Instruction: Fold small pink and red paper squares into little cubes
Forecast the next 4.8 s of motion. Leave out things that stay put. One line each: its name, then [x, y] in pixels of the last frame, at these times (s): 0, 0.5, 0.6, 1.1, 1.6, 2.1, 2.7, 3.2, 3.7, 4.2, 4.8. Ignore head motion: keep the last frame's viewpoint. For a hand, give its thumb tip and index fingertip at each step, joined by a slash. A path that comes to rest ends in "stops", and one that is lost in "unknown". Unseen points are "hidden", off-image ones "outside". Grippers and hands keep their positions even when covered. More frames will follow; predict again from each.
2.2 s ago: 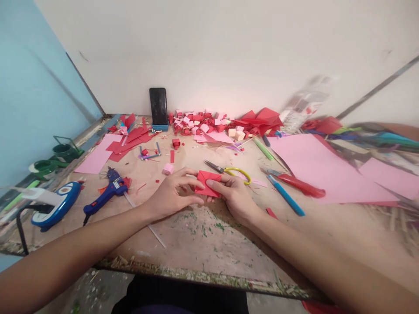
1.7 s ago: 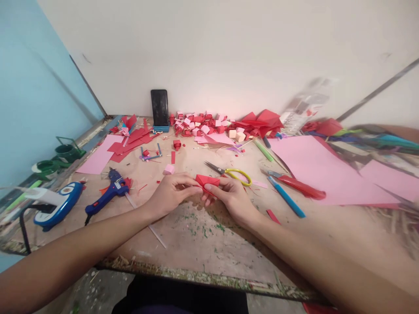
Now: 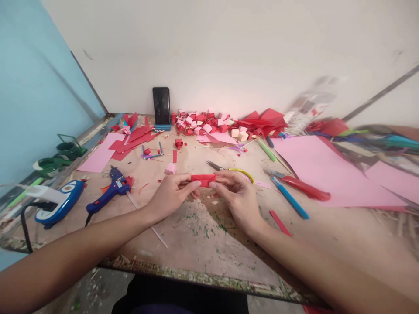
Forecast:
right hand: [209, 181]/[215, 174] [205, 183]/[202, 189] [204, 183]/[202, 189] [204, 185]/[202, 187] [204, 184]/[203, 189] [208, 182]/[213, 179] [207, 184]/[211, 183] [208, 182]/[208, 187] [206, 181]/[206, 180] [204, 183]/[204, 190] [205, 184]/[205, 195]

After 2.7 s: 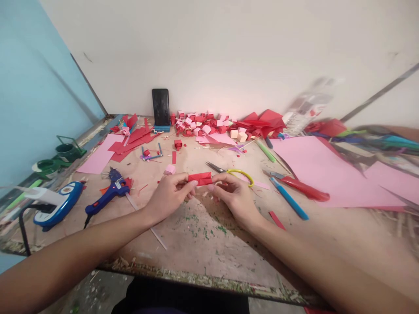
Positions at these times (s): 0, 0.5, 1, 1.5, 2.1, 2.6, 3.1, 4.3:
folded red paper square: [200, 179] [202, 183] [202, 182] [204, 182] [203, 184] [204, 185] [201, 187] [203, 189]
left hand: [197, 181]/[195, 193] [201, 182]/[197, 195] [200, 182]/[196, 193] [201, 182]/[196, 193] [201, 188]/[195, 199] [202, 190]/[201, 198] [203, 193]/[204, 194] [199, 183]/[200, 182]
right hand: [205, 185]/[209, 184] [206, 183]/[207, 188] [205, 182]/[205, 181] [203, 184]/[202, 191] [203, 185]/[203, 196] [199, 191]/[197, 196] [203, 184]/[197, 193] [201, 186]/[198, 188]

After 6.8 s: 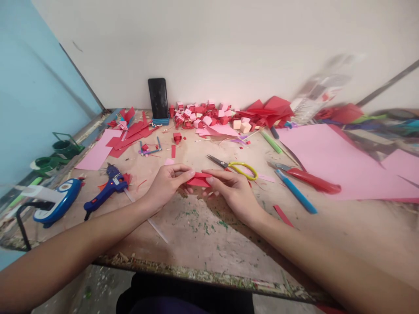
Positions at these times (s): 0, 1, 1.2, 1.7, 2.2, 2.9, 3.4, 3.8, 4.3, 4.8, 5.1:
folded red paper square: [200, 180] [198, 180] [197, 182] [201, 181] [202, 183] [199, 187] [199, 188] [197, 190] [197, 188] [195, 184] [195, 184]
left hand: [198, 171]/[197, 174] [200, 183]/[204, 173] [201, 182]/[204, 181] [202, 185]/[204, 178] [202, 186]/[206, 182] [201, 186]/[204, 186] [202, 186]/[203, 189] [200, 186]/[202, 190] [201, 184]/[200, 186] [199, 177]/[197, 183] [197, 176]/[196, 182]
right hand: [205, 176]/[199, 170] [197, 191]/[191, 191] [195, 193]/[190, 192] [199, 188]/[196, 191] [198, 189]/[196, 191] [201, 187]/[200, 186] [201, 186]/[199, 188] [202, 186]/[199, 188] [197, 193]/[196, 200] stops

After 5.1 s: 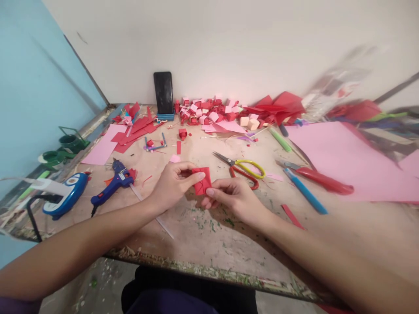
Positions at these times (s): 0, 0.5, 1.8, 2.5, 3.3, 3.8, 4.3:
folded red paper square: [202, 181] [202, 180] [213, 189] [214, 185] [209, 180] [214, 173] [213, 176]
left hand: [205, 173]/[203, 179] [202, 172]/[198, 178] [214, 180]/[209, 181] [210, 183]/[213, 175] [204, 173]/[201, 181] [204, 173]/[205, 181] [212, 181]/[207, 176]
right hand: [202, 189]/[202, 199] [208, 182]/[206, 192] unknown

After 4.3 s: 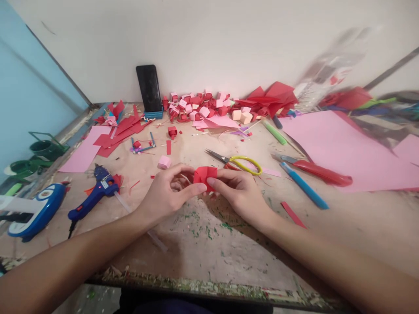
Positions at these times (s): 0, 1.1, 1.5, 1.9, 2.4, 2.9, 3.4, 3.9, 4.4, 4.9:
folded red paper square: [205, 177] [203, 183] [203, 183] [201, 185] [202, 186] [210, 176] [208, 176] [200, 164] [199, 165] [201, 169]
left hand: [204, 183]/[200, 177] [206, 188]/[200, 194] [199, 184]/[199, 192] [203, 187]/[200, 195] [200, 182]/[199, 193] [193, 187]/[205, 183] [204, 188]/[204, 186] [197, 172]/[195, 173] [198, 174]/[193, 175] [200, 174]/[200, 167]
right hand: [206, 179]/[202, 186] [200, 181]/[201, 192] [199, 182]/[199, 189] [200, 185]/[198, 191] [201, 183]/[200, 189] [208, 175]/[204, 176] [206, 176]/[201, 177] [212, 171]/[210, 151] [206, 174]/[203, 174] [204, 178]/[205, 177]

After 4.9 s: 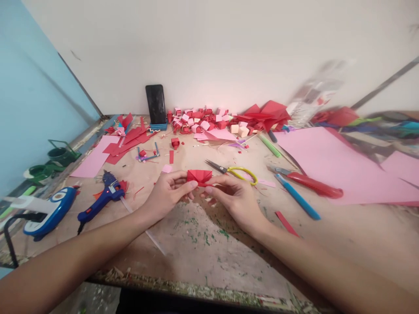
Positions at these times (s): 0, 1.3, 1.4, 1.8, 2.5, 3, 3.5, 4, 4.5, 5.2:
folded red paper square: [200, 177] [203, 189] [203, 189] [203, 190] [204, 190] [204, 191] [203, 191] [202, 193] [200, 196] [206, 192]
left hand: [199, 182]/[199, 176] [203, 192]/[204, 194] [202, 192]/[202, 196] [199, 191]/[203, 193] [199, 190]/[202, 197] [197, 189]/[202, 193] [197, 190]/[202, 194] [198, 189]/[202, 189] [198, 191]/[200, 196] [203, 197]/[202, 204]
right hand: [203, 186]/[204, 185] [196, 196]/[191, 193] [196, 196]/[191, 193] [197, 196]/[193, 196] [198, 196]/[197, 201] [197, 196]/[198, 199] [198, 195]/[196, 194] [199, 193]/[197, 197] [199, 191]/[198, 196] [204, 185]/[201, 186]

